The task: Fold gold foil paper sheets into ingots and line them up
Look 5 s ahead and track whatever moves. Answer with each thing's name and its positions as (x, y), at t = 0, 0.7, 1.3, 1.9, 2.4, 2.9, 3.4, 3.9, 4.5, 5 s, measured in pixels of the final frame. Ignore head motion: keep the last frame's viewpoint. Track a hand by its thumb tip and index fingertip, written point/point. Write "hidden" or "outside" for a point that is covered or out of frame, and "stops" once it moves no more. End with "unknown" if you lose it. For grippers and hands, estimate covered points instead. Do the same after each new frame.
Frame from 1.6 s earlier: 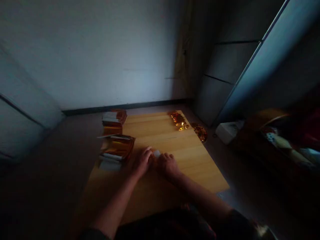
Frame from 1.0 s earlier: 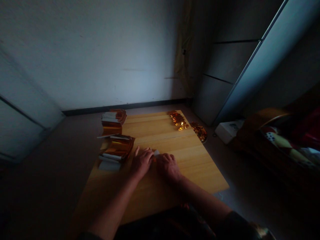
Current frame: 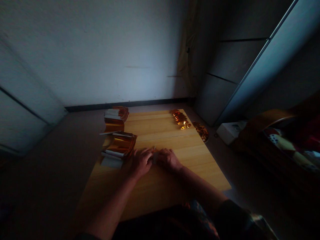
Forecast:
gold foil paper ingot: (154, 157) (154, 157) (154, 157) (155, 157) (156, 156) (157, 156) (158, 156) (157, 153) stops
left hand: (150, 159)/(155, 155) (151, 162)/(154, 158) (150, 161)/(154, 154) (151, 162)/(155, 160) (152, 162)/(154, 162) (152, 163)/(156, 161) (153, 164)/(158, 159) (157, 162)/(160, 157) (151, 157)/(157, 154) (152, 159)/(158, 156)
right hand: (156, 162)/(155, 160) (156, 160)/(155, 161) (157, 157)/(157, 156) (156, 157)/(157, 156) (160, 156)/(159, 157) (165, 151)/(162, 154) (163, 156)/(159, 154) (164, 159)/(162, 158) (160, 162)/(159, 161) (163, 156)/(162, 157)

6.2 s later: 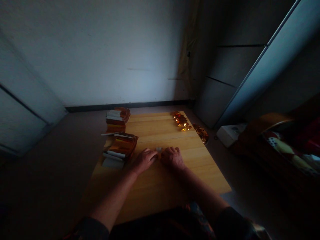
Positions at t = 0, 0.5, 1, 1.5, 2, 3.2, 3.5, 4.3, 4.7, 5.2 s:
left hand: (156, 157)/(159, 154) (156, 157)/(158, 155) (152, 153)/(157, 149) (151, 151)/(155, 143) (152, 151)/(156, 145) (152, 153)/(156, 153) (154, 153)/(157, 154) (151, 158)/(155, 157) stops
right hand: (162, 157)/(163, 157) (163, 155)/(163, 155) (164, 152)/(163, 152) (164, 150)/(163, 151) (164, 149)/(164, 150) (165, 150)/(164, 151) (162, 149)/(160, 150) (158, 151)/(160, 150) (156, 152)/(159, 149) (164, 151)/(164, 149)

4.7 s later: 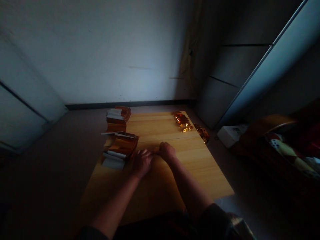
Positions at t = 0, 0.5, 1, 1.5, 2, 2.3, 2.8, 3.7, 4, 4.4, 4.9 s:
left hand: (150, 157)/(156, 156) (150, 158)/(155, 157) (151, 157)/(155, 156) (149, 158)/(154, 157) (151, 158)/(154, 158) (151, 159)/(155, 156) (151, 160)/(155, 157) (155, 155)/(158, 154) (155, 155)/(157, 154) (156, 155)/(157, 152) (156, 151)/(156, 151)
right hand: (157, 152)/(160, 149) (165, 151)/(165, 149) (168, 147)/(167, 147) (156, 151)/(156, 150) (154, 153)/(156, 150) (158, 151)/(157, 149) (157, 150)/(158, 147) (166, 146)/(166, 145) (165, 148)/(167, 146) (167, 148)/(167, 147) (165, 149)/(163, 149)

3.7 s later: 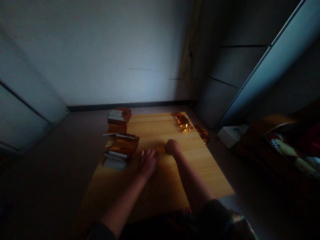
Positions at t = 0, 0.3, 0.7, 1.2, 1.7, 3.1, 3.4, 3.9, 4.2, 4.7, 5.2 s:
left hand: (156, 156)/(158, 154) (155, 156)/(158, 154) (157, 155)/(157, 152) (156, 151)/(156, 152) (156, 152)/(156, 153) (161, 148)/(156, 141) (161, 148)/(157, 141) (156, 146)/(155, 143) (154, 147)/(155, 145) stops
right hand: (167, 147)/(167, 146) (165, 149)/(168, 147) (167, 149)/(167, 148) (165, 150)/(163, 150) (164, 150)/(163, 151) (162, 147)/(162, 150) (163, 146)/(163, 149) (162, 148)/(162, 151) stops

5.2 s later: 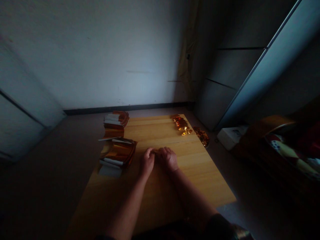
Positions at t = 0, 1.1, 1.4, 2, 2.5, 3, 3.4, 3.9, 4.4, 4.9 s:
gold foil paper ingot: (156, 152) (188, 139) (191, 135) (188, 133) stops
white-backed gold foil sheet: hidden hidden hidden hidden hidden hidden hidden (116, 155) (118, 153) (123, 150)
left hand: (152, 154)/(155, 149) (155, 158)/(156, 152) (154, 159)/(156, 154) (154, 160)/(156, 156) (154, 159)/(157, 155) (142, 151)/(143, 148) (127, 162)/(126, 160) (127, 160)/(126, 163) (124, 158)/(124, 161) (115, 151)/(119, 147)
right hand: (159, 153)/(159, 154) (191, 139)/(191, 142) (193, 135)/(193, 137) (190, 133)/(188, 132) (193, 138)/(192, 137) (167, 154)/(165, 156) stops

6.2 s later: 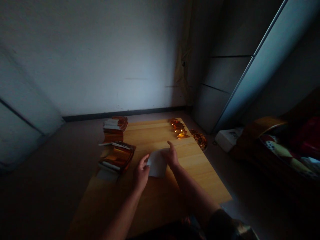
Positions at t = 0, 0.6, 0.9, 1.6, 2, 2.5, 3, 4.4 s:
white-backed gold foil sheet: (158, 163) (156, 170) (156, 170) (157, 170) (157, 170) (158, 167) (158, 163) (156, 162)
left hand: (150, 165)/(149, 155) (152, 166)/(154, 163) (154, 170)/(155, 154) (154, 172)/(154, 160) (151, 169)/(155, 162) (154, 174)/(154, 165) (153, 166)/(155, 162) (152, 166)/(154, 158)
right hand: (162, 151)/(166, 141) (163, 159)/(158, 155) (165, 157)/(162, 152) (161, 158)/(159, 154) (164, 183)/(160, 173) (163, 165)/(161, 167) (165, 158)/(163, 161) (164, 156)/(162, 155)

